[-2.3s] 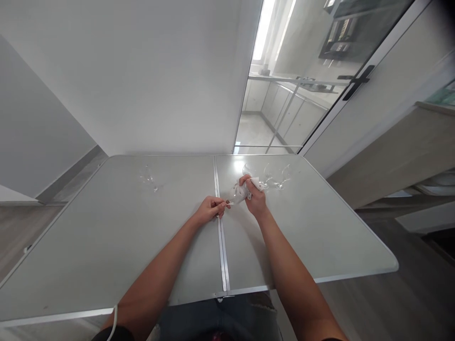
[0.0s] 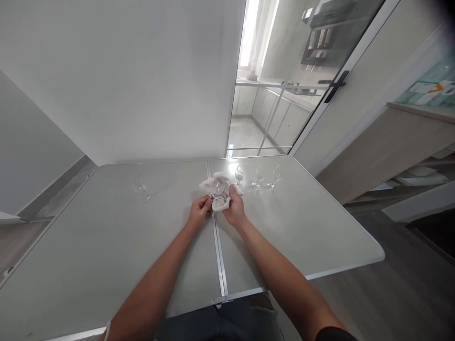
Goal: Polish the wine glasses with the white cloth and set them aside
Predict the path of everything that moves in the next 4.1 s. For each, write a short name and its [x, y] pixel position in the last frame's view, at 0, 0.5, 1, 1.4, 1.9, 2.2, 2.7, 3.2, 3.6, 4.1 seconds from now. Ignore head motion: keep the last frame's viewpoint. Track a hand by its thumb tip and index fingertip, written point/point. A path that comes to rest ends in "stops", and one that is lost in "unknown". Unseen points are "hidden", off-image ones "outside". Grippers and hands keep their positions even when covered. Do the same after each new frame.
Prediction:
white cloth: [220, 193] [214, 194] [210, 201] [207, 205] [207, 203] [208, 205] [211, 207] [232, 190] [216, 200] [216, 205]
clear wine glass: [218, 189] [208, 193] [205, 197] [199, 194] [198, 194] [200, 194] [199, 194] [199, 192] [198, 201] [195, 201]
left hand: [214, 200]/[212, 209] [212, 199]/[205, 208] [200, 197]/[208, 189] [198, 195]/[200, 187] [197, 193]/[198, 186] [198, 194]/[200, 187] [198, 194]/[201, 187] [198, 194]/[192, 186] [212, 198]/[206, 194] [208, 196]/[203, 195]
right hand: [230, 184]/[221, 185] [211, 199]/[211, 198] unknown

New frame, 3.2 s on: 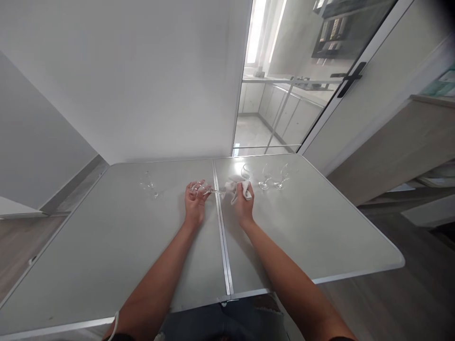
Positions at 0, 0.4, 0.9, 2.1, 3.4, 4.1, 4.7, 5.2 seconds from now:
white cloth: [237, 189] [221, 198] [221, 203] [223, 202] [228, 216] [258, 217] [259, 240] [218, 217]
clear wine glass: [204, 190] [203, 199] [200, 199] [198, 198] [220, 199] [261, 190] [259, 195] [259, 195]
left hand: [203, 192]/[198, 184] [217, 197]/[211, 193] [213, 194]/[209, 193] [211, 193]/[208, 193] [222, 200]/[225, 198] [213, 193]/[218, 194] [211, 195]/[215, 197] unknown
right hand: [237, 185]/[234, 187] [222, 189]/[220, 188] [221, 190]/[217, 189] [222, 190]/[219, 190] [224, 203]/[226, 204] [256, 200]/[257, 201] [261, 213]/[265, 216] unknown

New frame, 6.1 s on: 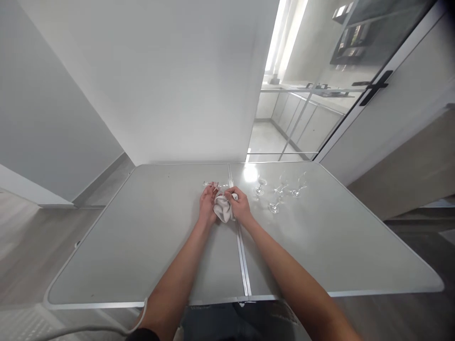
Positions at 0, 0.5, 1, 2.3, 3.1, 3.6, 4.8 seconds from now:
white cloth: [223, 207] [230, 198] [225, 203] [221, 207] [221, 206] [224, 205] [235, 195]
clear wine glass: [217, 187] [210, 192] [214, 196] [210, 196] [212, 195] [214, 195] [227, 198]
left hand: [210, 186]/[213, 184] [200, 187]/[204, 186] [211, 191]/[213, 190] [207, 189]/[207, 190] [207, 190]/[208, 191] [210, 192]/[210, 192] [223, 201]/[224, 211]
right hand: [226, 192]/[225, 195] [233, 192]/[234, 192] [225, 203]/[226, 191] [222, 212]/[223, 186] [218, 206]/[221, 186] [226, 198]/[226, 186] [244, 190]/[236, 182]

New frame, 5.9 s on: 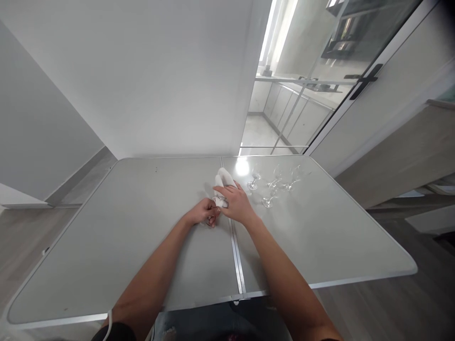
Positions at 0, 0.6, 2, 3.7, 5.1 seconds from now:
white cloth: [223, 186] [225, 198] [216, 196] hidden [213, 209]
clear wine glass: [218, 204] [223, 197] [214, 189] [206, 190] [205, 190]
left hand: [221, 213]/[214, 219] [215, 206]/[213, 214] [215, 196]/[214, 206] [199, 193]/[207, 181] [202, 191]/[208, 183]
right hand: [218, 204]/[213, 195] [232, 183]/[220, 186] [219, 191]/[212, 190] unknown

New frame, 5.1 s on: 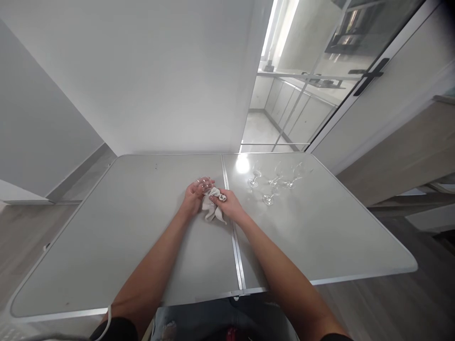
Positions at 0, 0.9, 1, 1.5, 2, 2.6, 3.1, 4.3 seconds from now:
white cloth: [213, 206] [218, 200] [218, 200] [220, 196] [221, 195] [217, 195] [220, 202] [269, 221]
clear wine glass: [205, 187] [200, 190] [197, 190] [196, 190] [195, 190] [196, 191] [198, 188] [285, 203]
left hand: [202, 188]/[209, 180] [214, 190]/[210, 186] [211, 188]/[208, 185] [210, 187]/[208, 185] [209, 188]/[204, 186] [211, 189]/[205, 188] [211, 188]/[207, 187] [208, 185]/[214, 185]
right hand: [211, 197]/[214, 199] [215, 190]/[214, 188] [214, 192]/[213, 189] [218, 194]/[215, 185] [225, 191]/[223, 188] [220, 188]/[220, 187] [219, 188]/[223, 199] [264, 205]/[261, 203]

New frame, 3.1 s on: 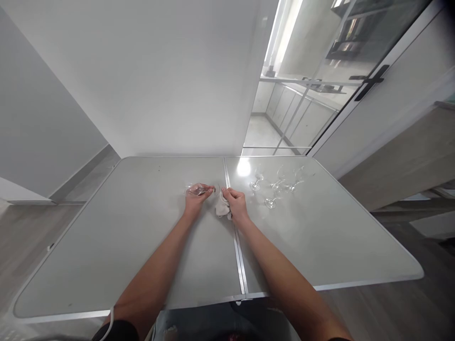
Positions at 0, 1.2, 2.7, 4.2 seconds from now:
white cloth: [223, 205] [272, 223] [241, 207] [216, 209]
clear wine glass: [201, 190] [288, 206] [299, 194] [299, 194]
left hand: [213, 190]/[210, 189] [211, 187]/[217, 188] [225, 208]/[230, 201] [208, 187]/[207, 184]
right hand: [222, 190]/[225, 202] [267, 207]/[264, 206] [251, 191]/[246, 193] [227, 198]/[221, 196]

